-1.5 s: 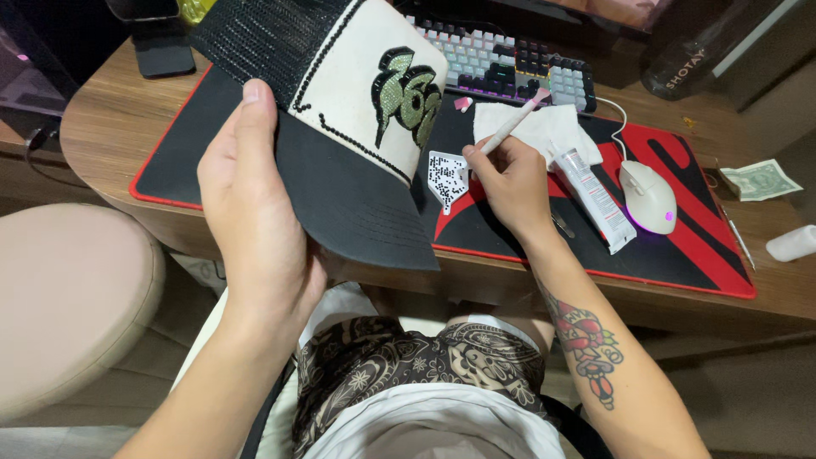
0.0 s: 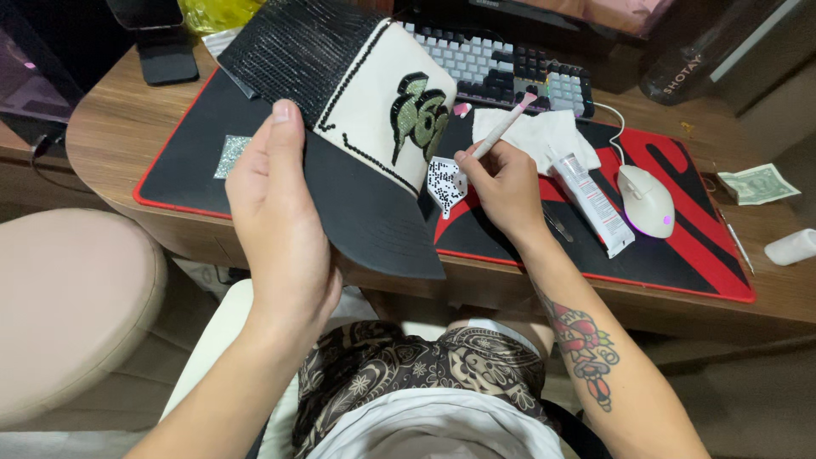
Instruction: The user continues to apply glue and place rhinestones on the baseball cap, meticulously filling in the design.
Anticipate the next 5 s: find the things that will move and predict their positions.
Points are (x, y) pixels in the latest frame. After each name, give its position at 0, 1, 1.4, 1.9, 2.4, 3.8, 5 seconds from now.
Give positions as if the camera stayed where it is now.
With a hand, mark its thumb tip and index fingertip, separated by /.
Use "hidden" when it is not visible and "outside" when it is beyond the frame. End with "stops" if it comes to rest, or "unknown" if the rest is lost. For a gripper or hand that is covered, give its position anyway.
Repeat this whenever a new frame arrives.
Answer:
black and white baseball cap: (351, 128) (350, 120) (348, 121) (349, 121) (350, 123) (425, 172) (461, 199)
white rhinestone picker pen with pink end: (497, 133) (498, 133) (498, 132) (491, 134) (488, 138) (650, 171) (639, 241)
left hand: (281, 109)/(318, 139) (281, 111)/(306, 168) (279, 108)/(307, 162) (280, 110)/(308, 164) (283, 111)/(310, 164) (370, 161)/(367, 224) (417, 199)/(407, 260)
right hand: (461, 155)/(462, 162) (460, 155)/(461, 162) (460, 155)/(461, 160) (457, 158)/(457, 166) (453, 162)/(455, 168) (537, 172)/(541, 182) (507, 213)/(515, 224)

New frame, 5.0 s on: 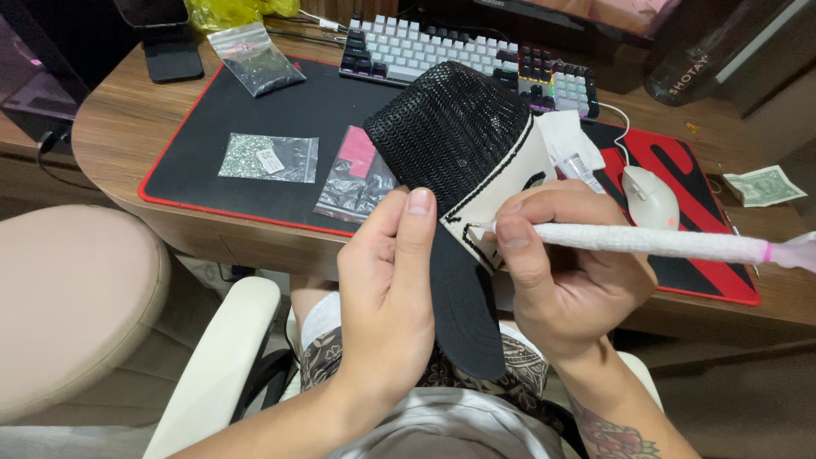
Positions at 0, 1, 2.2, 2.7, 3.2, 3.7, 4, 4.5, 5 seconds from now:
black and white baseball cap: (465, 198) (464, 198) (463, 197) (304, 97) (282, 88) (301, 90) (299, 91) (304, 92) (330, 103)
white rhinestone picker pen with pink end: (644, 241) (637, 241) (639, 237) (596, 123) (491, 185) (503, 222) stops
left hand: (421, 197)/(411, 259) (421, 197)/(414, 256) (422, 196)/(414, 256) (217, 76)/(268, 117) (197, 73)/(255, 112) (218, 79)/(262, 131) (220, 80)/(262, 133) (223, 81)/(270, 130) (250, 91)/(278, 149)
right hand: (512, 212)/(520, 224) (510, 212)/(515, 223) (511, 210)/(517, 221) (527, 131)/(528, 141) (464, 183)/(462, 174) (493, 202)/(468, 197) (490, 205)/(470, 198) (534, 183)/(505, 178) (570, 192)/(593, 144)

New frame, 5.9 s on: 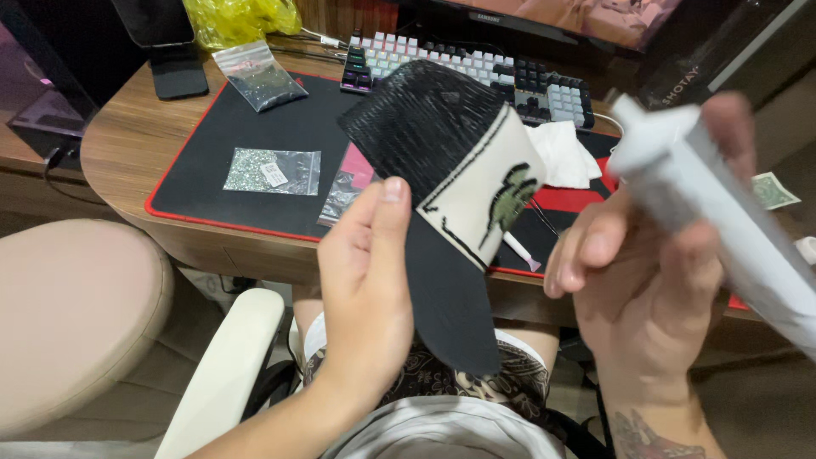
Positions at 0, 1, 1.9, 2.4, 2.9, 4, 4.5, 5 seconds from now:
black and white baseball cap: (446, 198) (503, 250) stops
white glue tube: (727, 223) (663, 311) (652, 308) (649, 306) (650, 303) stops
left hand: (392, 188)/(385, 250) (462, 242)/(439, 307) stops
right hand: (710, 236)/(717, 118) (597, 303)/(608, 254) (592, 301)/(596, 254) (594, 305)/(594, 253) (586, 303)/(588, 254) stops

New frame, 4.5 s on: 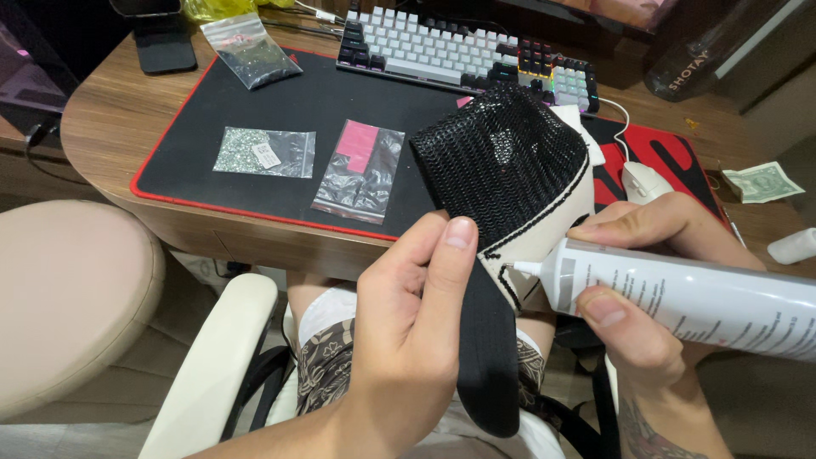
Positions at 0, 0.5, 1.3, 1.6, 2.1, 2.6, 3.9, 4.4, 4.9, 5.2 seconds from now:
black and white baseball cap: (505, 237) (505, 238) (505, 236) (504, 234) (293, 88) (302, 92) (327, 107) (327, 107) (333, 109) (336, 111)
white glue tube: (686, 300) (684, 299) (691, 290) (701, 270) (681, 120) (598, 133) (621, 128) (635, 105) (622, 94) (651, 95)
white paper tissue: (574, 122) (574, 122) (574, 122) (574, 122) (574, 122) (574, 122) (574, 122) (574, 122) (541, 131) (542, 134)
left hand: (466, 231)/(441, 299) (466, 230)/(445, 298) (467, 228)/(442, 295) (464, 226)/(439, 293) (206, 58)/(254, 95) (213, 62)/(266, 98) (241, 70)/(290, 111) (242, 68)/(292, 104) (253, 73)/(300, 108) (256, 75)/(302, 110)
right hand: (595, 289)/(598, 246) (592, 291)/(594, 241) (607, 283)/(601, 237) (641, 281)/(614, 224) (603, 100)/(593, 119) (543, 149)/(547, 127) (561, 159)/(559, 135) (584, 107)/(587, 122) (570, 125)/(581, 130) (590, 109)/(590, 122)

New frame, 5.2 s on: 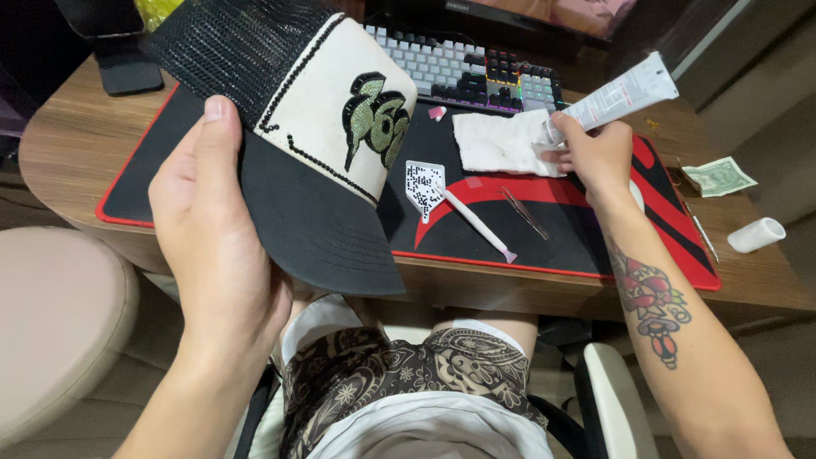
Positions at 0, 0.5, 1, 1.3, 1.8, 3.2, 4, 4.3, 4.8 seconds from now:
black and white baseball cap: (300, 134) (321, 142) (345, 153) (356, 159) (349, 154) (424, 203) (471, 251) (467, 246) (463, 227)
white glue tube: (609, 101) (623, 104) (598, 119) (630, 121) (586, 143) (677, 246) (666, 292) (651, 282) (646, 251)
white paper tissue: (507, 143) (507, 143) (507, 143) (507, 143) (500, 156) (554, 153) stops
left hand: (215, 103)/(265, 135) (234, 111)/(283, 140) (269, 126)/(307, 170) (286, 132)/(323, 172) (272, 128)/(309, 176) (364, 190)/(358, 263) (431, 238)/(404, 308) (427, 237)/(406, 306) (425, 206)/(399, 272)
right hand: (554, 116)/(556, 127) (619, 86)/(597, 105) (621, 94)/(597, 136) (563, 114)/(565, 114) (529, 157)/(548, 159) (651, 265)/(584, 208) (590, 299)/(585, 249) (570, 281)/(570, 242) (557, 247)/(565, 234)

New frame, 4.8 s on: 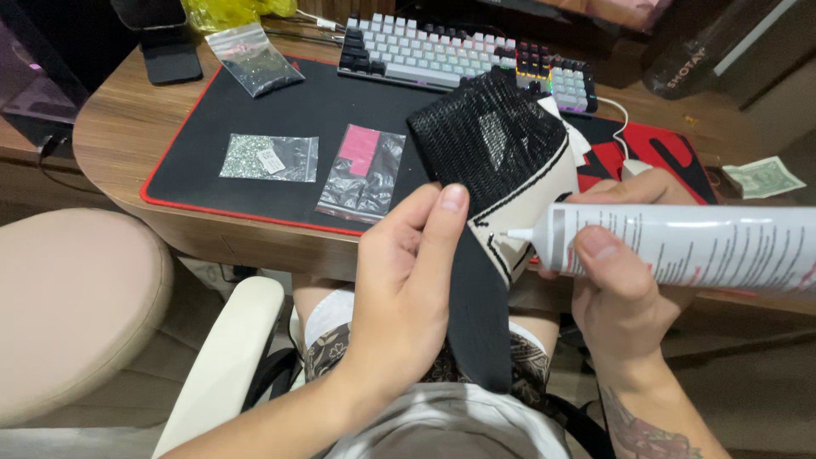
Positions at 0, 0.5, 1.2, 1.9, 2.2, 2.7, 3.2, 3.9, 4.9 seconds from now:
black and white baseball cap: (492, 214) (511, 202) (507, 201) (506, 202) (505, 203) (506, 202) (507, 203) (500, 208) (272, 68)
white glue tube: (682, 245) (691, 235) (691, 237) (688, 237) (687, 238) (687, 238) (690, 239) (789, 156) (702, 111)
left hand: (456, 193)/(427, 257) (477, 182)/(447, 245) (474, 182)/(445, 245) (473, 184)/(444, 246) (473, 184)/(444, 246) (475, 182)/(444, 247) (475, 185)/(443, 246) (454, 168)/(437, 230) (161, 18)/(226, 34)
right hand: (587, 238)/(596, 226) (602, 227)/(611, 203) (606, 229)/(612, 203) (598, 229)/(600, 204) (599, 228)/(600, 201) (600, 231)/(601, 205) (611, 230)/(606, 200) outside/(736, 167) (695, 174)/(706, 60)

